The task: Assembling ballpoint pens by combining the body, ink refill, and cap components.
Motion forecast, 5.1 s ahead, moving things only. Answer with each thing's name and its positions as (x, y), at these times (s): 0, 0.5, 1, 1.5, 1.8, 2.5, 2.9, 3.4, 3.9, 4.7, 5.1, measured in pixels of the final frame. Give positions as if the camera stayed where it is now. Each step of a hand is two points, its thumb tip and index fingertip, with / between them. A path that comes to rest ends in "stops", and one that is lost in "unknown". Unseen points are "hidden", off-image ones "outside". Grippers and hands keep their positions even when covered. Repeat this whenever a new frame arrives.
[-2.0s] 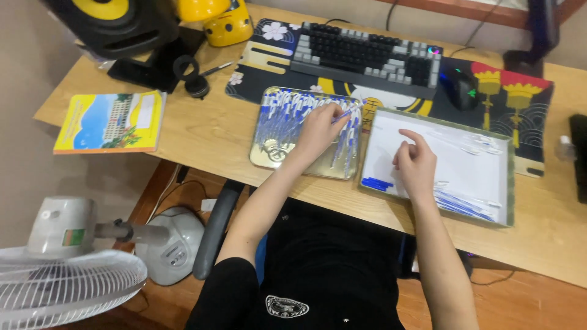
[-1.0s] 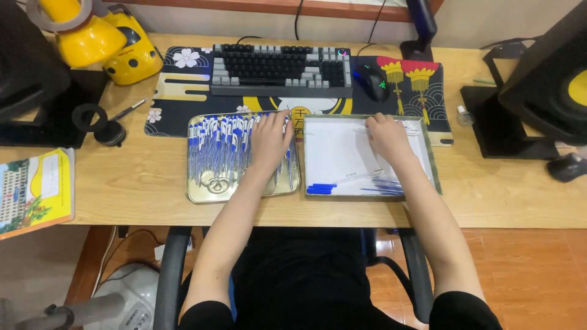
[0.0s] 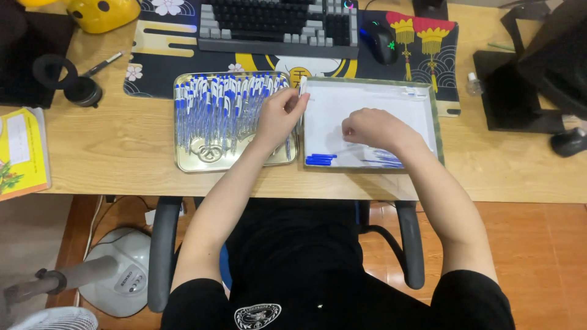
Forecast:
clear pen barrel with white clip: (302, 92) (304, 104) (309, 118) (312, 117) (313, 115) (311, 114) (311, 113) (302, 110) (308, 113) (302, 109) (302, 116)
blue ink refill: hidden hidden hidden hidden hidden (379, 163) (381, 162) (365, 116) (353, 92) hidden hidden
left hand: (306, 96)/(302, 105) (312, 104)/(314, 94) (318, 117)/(322, 110) (319, 118)/(323, 110) (318, 116)/(323, 107) (318, 115)/(322, 105) (320, 116)/(323, 105) (310, 109)/(322, 95) (318, 114)/(321, 109) (315, 110)/(315, 103) (318, 112)/(320, 107)
right hand: (348, 139)/(348, 138) (350, 146)/(350, 142) (336, 108)/(338, 95) (327, 102)/(333, 93) (328, 102)/(333, 95) (377, 164)/(377, 161) (381, 163)/(380, 162) (356, 114)/(353, 102) (338, 99)/(334, 91) (323, 143)/(323, 139) (322, 160)/(324, 152)

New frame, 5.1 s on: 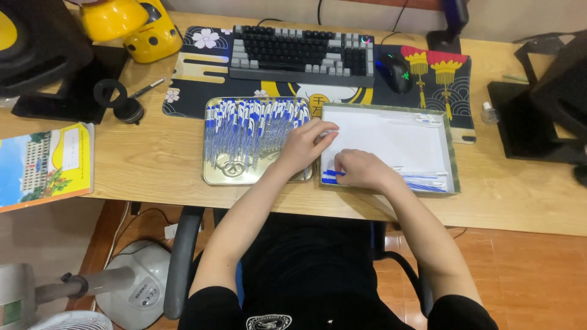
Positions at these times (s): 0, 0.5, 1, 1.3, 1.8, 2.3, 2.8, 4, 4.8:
clear pen barrel with white clip: (321, 137) (324, 136) (326, 140) (327, 139) (327, 140) (327, 141) (328, 141) (333, 141) (320, 144)
blue pen plunger cap: (336, 172) (339, 162) (353, 139) (354, 141) (353, 140) (354, 140) (352, 140) (351, 141) hidden
left hand: (335, 133)/(338, 129) (337, 136)/(340, 131) (338, 144)/(340, 137) (339, 144)/(339, 137) (339, 144)/(340, 138) (338, 145)/(341, 139) (337, 145)/(339, 138) (339, 142)/(341, 136) (323, 150)/(326, 137)
right hand: (338, 179)/(340, 172) (340, 169)/(339, 163) (349, 142)/(344, 135) (347, 142)/(343, 138) (345, 140)/(342, 136) (344, 141)/(342, 138) (342, 141)/(340, 135) (368, 123)/(370, 107) (393, 135)/(378, 119)

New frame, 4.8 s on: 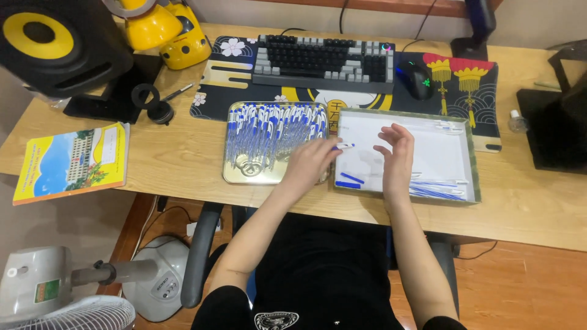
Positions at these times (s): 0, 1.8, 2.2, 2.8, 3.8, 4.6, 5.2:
clear pen barrel with white clip: (336, 148) (334, 167) (334, 169) (350, 179) (346, 183) (250, 109) hidden
left hand: (339, 153)/(342, 141) (331, 175)/(358, 159) (331, 180)/(355, 165) (346, 184)/(355, 175) (345, 187)/(347, 178) (274, 115)/(261, 102) (329, 135)/(335, 132)

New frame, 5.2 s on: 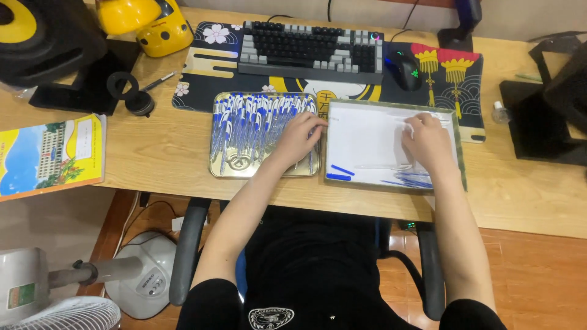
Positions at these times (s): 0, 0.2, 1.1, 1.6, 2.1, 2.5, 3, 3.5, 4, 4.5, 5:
clear pen barrel with white clip: (404, 128) (397, 125) (334, 127) (341, 105) (321, 132) (320, 136) (324, 134) stops
left hand: (320, 129)/(326, 126) (322, 129)/(327, 127) (291, 98)/(306, 111) (299, 101)/(304, 103) (330, 136)/(332, 129) (331, 139)/(334, 132) (334, 137)/(339, 132) (335, 137)/(337, 131) (333, 136)/(334, 131) stops
right hand: (404, 134)/(406, 124) (398, 133)/(399, 121) (336, 132)/(328, 119) (345, 120)/(341, 110) (335, 130)/(331, 123) (332, 131)/(328, 124) (386, 141)/(383, 139) (368, 169)/(368, 166) (340, 171)/(342, 167) (370, 183)/(371, 180) (406, 186)/(404, 184)

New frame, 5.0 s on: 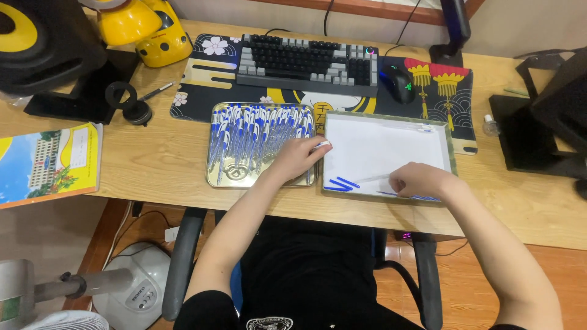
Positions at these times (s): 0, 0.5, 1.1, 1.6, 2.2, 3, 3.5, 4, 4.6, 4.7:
blue ink refill: hidden hidden hidden (412, 177) (379, 136) (334, 130) hidden hidden hidden hidden
blue pen plunger cap: (348, 182) (348, 182) (348, 182) (348, 182) (348, 182) (348, 182) (338, 180) (336, 170) (342, 141) (343, 142)
left hand: (329, 147)/(329, 145) (329, 147)/(329, 146) (329, 148)/(328, 147) (329, 149)/(327, 149) (323, 140)/(322, 134) (324, 141)/(324, 134) (324, 138)/(323, 133) (323, 140)/(324, 134) (326, 146)/(327, 140) (326, 148)/(326, 141)
right hand: (401, 196)/(398, 194) (404, 193)/(402, 190) (416, 195)/(417, 192) (413, 189)/(412, 184) (371, 137)/(369, 131) (324, 138)/(326, 125) (343, 186)/(344, 183) (337, 177)/(336, 172) (334, 142)/(331, 137) (334, 144)/(331, 139)

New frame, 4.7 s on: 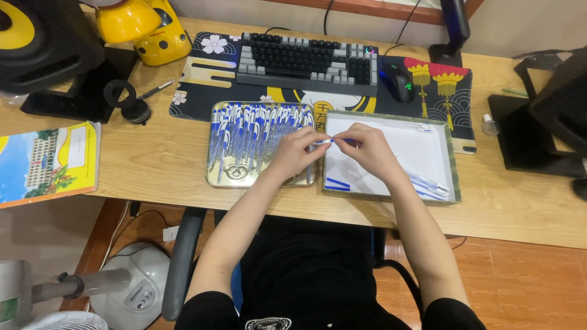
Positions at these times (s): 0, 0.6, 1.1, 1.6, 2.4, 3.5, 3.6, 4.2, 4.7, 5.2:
clear pen barrel with white clip: (321, 142) (322, 144) (322, 147) (323, 147) (321, 137) (328, 156) (326, 153) (345, 174) (345, 174) (336, 166)
blue pen plunger cap: (346, 140) (346, 143) (345, 145) (350, 146) (331, 136) hidden hidden hidden hidden hidden
left hand: (329, 146)/(329, 139) (329, 147)/(330, 142) (329, 149)/(331, 144) (330, 151)/(333, 145) (325, 142)/(328, 137) (330, 162)/(334, 151) (325, 161)/(328, 151) (343, 175)/(346, 165) (346, 176)/(344, 167) (338, 171)/(334, 164)
right hand: (337, 142)/(333, 137) (337, 145)/(334, 140) (336, 148)/(333, 141) (332, 146)/(332, 130) (344, 126)/(344, 105) (411, 149)/(405, 112) (421, 149)/(414, 114) (384, 166)/(378, 127) (385, 163)/(378, 126) (405, 159)/(397, 123)

